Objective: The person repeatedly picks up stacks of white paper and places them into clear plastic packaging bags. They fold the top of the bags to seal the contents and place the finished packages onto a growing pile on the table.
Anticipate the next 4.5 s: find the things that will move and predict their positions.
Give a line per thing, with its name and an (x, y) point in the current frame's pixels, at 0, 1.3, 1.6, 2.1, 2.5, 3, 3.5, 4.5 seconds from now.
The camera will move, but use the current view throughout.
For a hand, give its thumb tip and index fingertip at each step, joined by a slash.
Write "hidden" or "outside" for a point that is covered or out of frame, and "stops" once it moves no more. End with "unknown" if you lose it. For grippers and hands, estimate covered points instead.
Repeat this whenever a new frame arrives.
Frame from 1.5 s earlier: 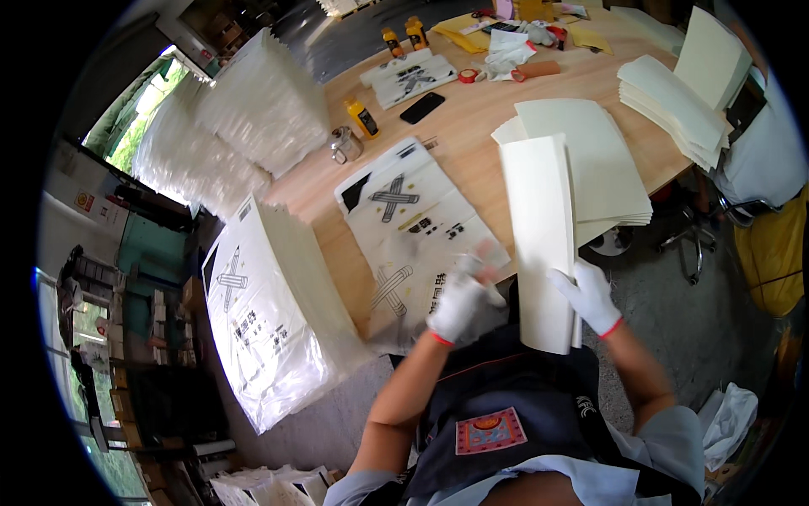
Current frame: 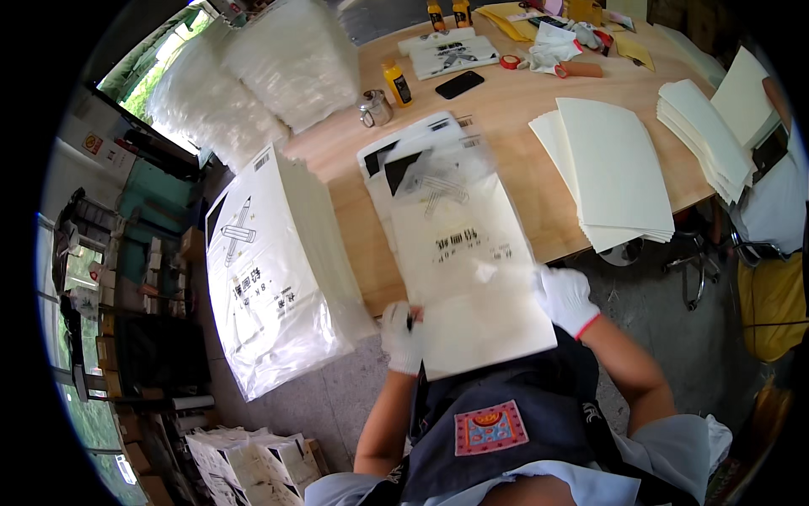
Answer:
bundle of white paper sheets: (468, 276) (378, 238) (223, 240) (236, 257) stops
clear printed plastic bag: (458, 247) (383, 258) (228, 259) (238, 274) stops
clear printed plastic bag: (398, 152) (398, 152) (398, 152) (398, 152) (398, 152) (398, 152) (398, 152) (438, 208)
left hand: (422, 320)/(418, 319) (359, 336)/(357, 327) (197, 349)/(210, 352) (229, 343)/(223, 329) (419, 339)/(410, 327) (454, 308)/(453, 306) (465, 312)/(466, 308) (448, 274)/(445, 265)
right hand: (537, 280)/(544, 276) (471, 280)/(453, 275) (334, 257)/(344, 269) (295, 302)/(284, 256) (436, 346)/(429, 334) (491, 311)/(485, 309) (500, 308)/(494, 308) (498, 319)/(491, 317)

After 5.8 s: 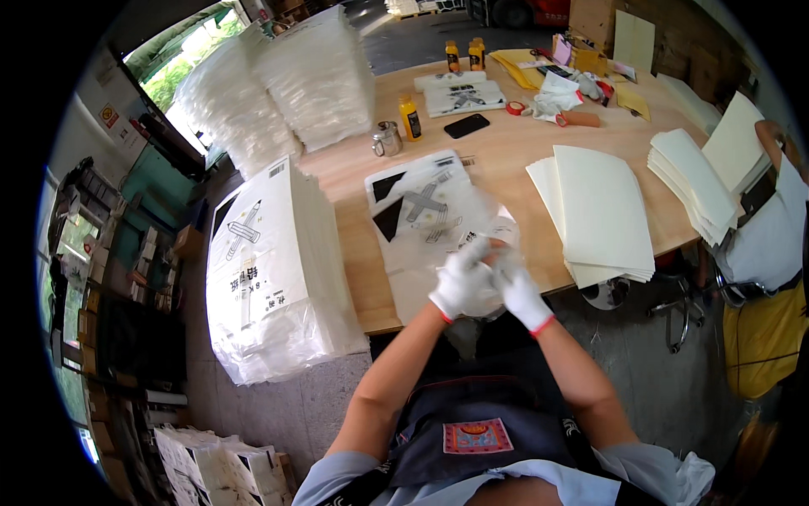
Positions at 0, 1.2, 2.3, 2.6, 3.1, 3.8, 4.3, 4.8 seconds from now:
bundle of white paper sheets: (602, 207) (602, 206) (529, 277) (539, 268) (551, 277) (481, 274) (452, 284) (447, 306)
clear printed plastic bag: (445, 240) (452, 255) (439, 250) (449, 259) (454, 263) (454, 240) (441, 268) (439, 293)
left hand: (493, 262)/(501, 246) (523, 294)/(532, 286) (476, 273)/(474, 258) (497, 299)/(494, 268) (491, 286)/(484, 253) (498, 352)/(510, 344) (485, 324)/(487, 322) (447, 379)/(435, 368)
right hand: (491, 271)/(490, 277) (572, 260)/(571, 251) (570, 300)/(560, 294) (537, 294)/(538, 285) (549, 305)/(556, 311) (494, 285)/(486, 270) (497, 340)/(500, 313) (526, 327)/(535, 331)

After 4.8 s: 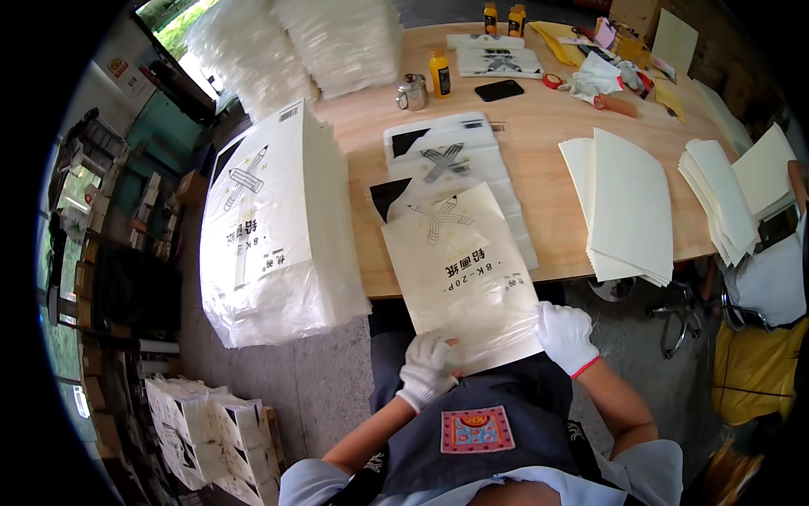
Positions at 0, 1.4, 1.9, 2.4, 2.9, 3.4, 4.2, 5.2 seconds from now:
bundle of white paper sheets: (461, 278) (467, 235) (464, 236) (233, 200) (255, 199) stops
clear printed plastic bag: (455, 263) (466, 254) (463, 256) (231, 219) (251, 218) stops
clear printed plastic bag: (453, 167) (453, 167) (453, 167) (453, 167) (453, 167) (478, 204) (488, 202) (484, 212)
left hand: (450, 355)/(440, 342) (400, 307)/(402, 307) (425, 278)/(418, 285) (187, 292)/(191, 286) (399, 343)/(403, 338) (467, 260)/(461, 254) (458, 251)/(457, 251) (449, 187)/(447, 181)
right hand: (540, 312)/(548, 318) (535, 302)/(534, 299) (515, 300)/(498, 297) (304, 229)/(318, 245) (341, 501)/(315, 489) (391, 498)/(367, 499) (480, 335)/(464, 337) (512, 265)/(514, 274)

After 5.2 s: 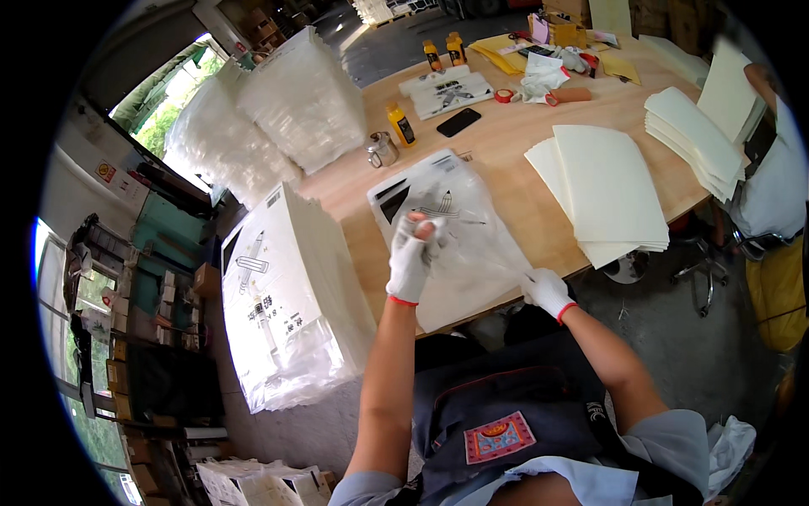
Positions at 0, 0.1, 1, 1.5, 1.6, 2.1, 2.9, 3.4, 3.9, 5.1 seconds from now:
bundle of white paper sheets: (608, 186) (608, 186) (620, 185) (584, 247) (573, 259) (570, 256) (522, 287) (488, 279) (483, 309) (472, 253)
clear printed plastic bag: (455, 240) (465, 238) (477, 245) (476, 251) (469, 250) (473, 266) (468, 243) (459, 246) (469, 273) (476, 274)
left hand: (435, 225)/(432, 220) (468, 238)/(467, 232) (517, 303)/(521, 295) (533, 269)/(543, 270) (528, 286)/(531, 277) (556, 324)/(560, 284) (498, 356)/(504, 349) (509, 304)/(517, 291) (438, 357)/(433, 360) (450, 327)/(445, 328)
right hand: (518, 279)/(523, 287) (524, 281)/(532, 299) (588, 241)/(588, 234) (556, 308)/(562, 292) (578, 295)/(587, 279) (569, 282)/(573, 285) (537, 282)/(533, 289) (518, 320)/(515, 299) (558, 324)/(565, 324) (536, 298)/(524, 301)

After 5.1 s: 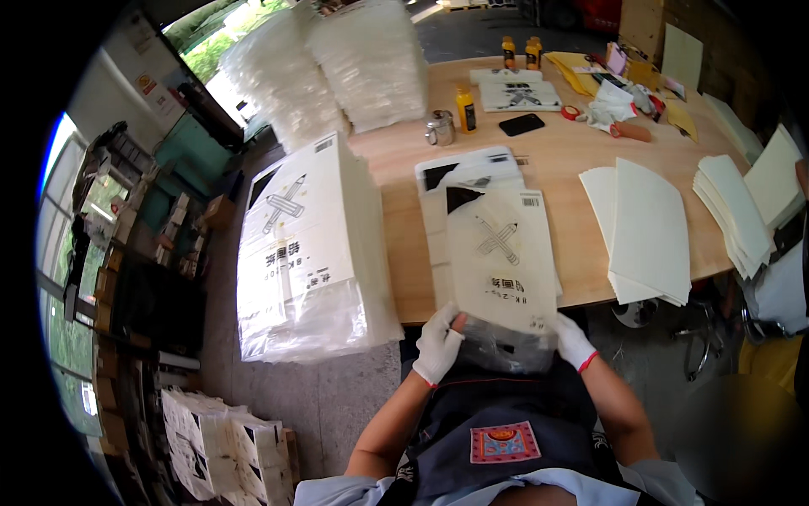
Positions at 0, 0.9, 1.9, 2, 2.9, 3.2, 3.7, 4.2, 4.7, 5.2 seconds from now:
bundle of white paper sheets: (502, 257) (295, 222) stops
clear printed plastic bag: (502, 278) (293, 239) stops
bundle of white paper sheets: (650, 228) (650, 228) (650, 228) (650, 228) (650, 228) (648, 232) (588, 283) (578, 287) (540, 288) (529, 283)
clear printed plastic bag: (465, 173) (465, 173) (496, 237) (492, 235) (506, 239) (511, 242) (499, 244) (499, 262) (481, 230) (504, 230)
left hand: (464, 324)/(459, 324) (412, 340)/(411, 341) (489, 236)/(488, 237) (488, 229)/(486, 229) (514, 294)/(518, 288) (536, 298)/(542, 296) (550, 288)/(551, 280) (572, 348)/(572, 304) (461, 198)/(468, 182) (558, 327)/(571, 318)
right hand: (548, 315)/(535, 315) (444, 375)/(435, 365) (505, 254)/(502, 259) (505, 256)/(502, 262) (568, 289)/(569, 282) (612, 269)/(616, 267) (571, 334)/(584, 316) (580, 309)/(578, 309) (595, 335)/(605, 331) (541, 291)/(539, 282)

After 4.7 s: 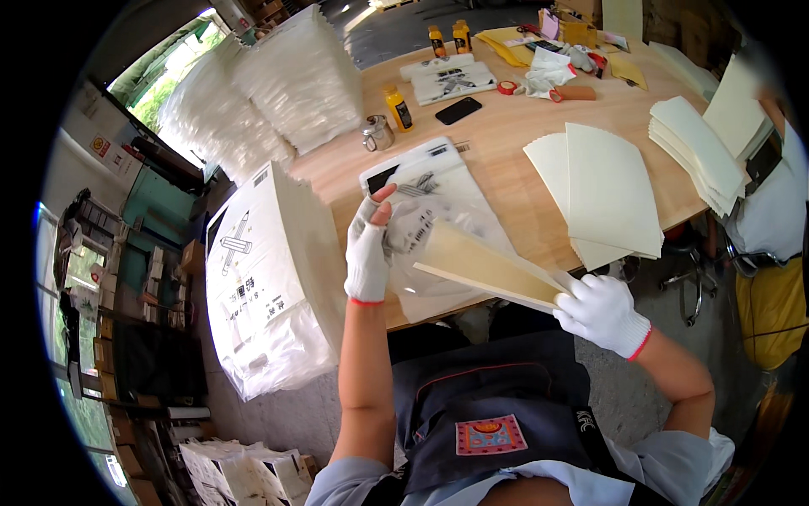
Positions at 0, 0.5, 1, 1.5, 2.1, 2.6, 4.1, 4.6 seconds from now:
bundle of white paper sheets: (499, 272) (491, 268) (451, 288) (459, 312) (459, 265) (449, 253) (252, 257) (252, 257)
clear printed plastic bag: (423, 228) (448, 222) (444, 274) (450, 289) (462, 283) (454, 276) (252, 275) (252, 275)
clear printed plastic bag: hidden hidden (403, 184) (403, 184) (403, 184) (403, 184) (437, 226) (435, 225)
left hand: (390, 203)/(396, 184) (521, 310)/(532, 298) (498, 351)/(501, 342) (417, 376)/(415, 383) (428, 382)/(423, 383) (430, 332)/(430, 326) (448, 263)/(452, 266) (437, 247)/(437, 245)
right hand: (564, 311)/(573, 305) (502, 274)/(499, 265) (520, 318)/(527, 292) (541, 358)/(551, 356) (543, 354)/(555, 356) (514, 316)/(505, 314) (474, 299)/(469, 306) (461, 263)/(466, 263)

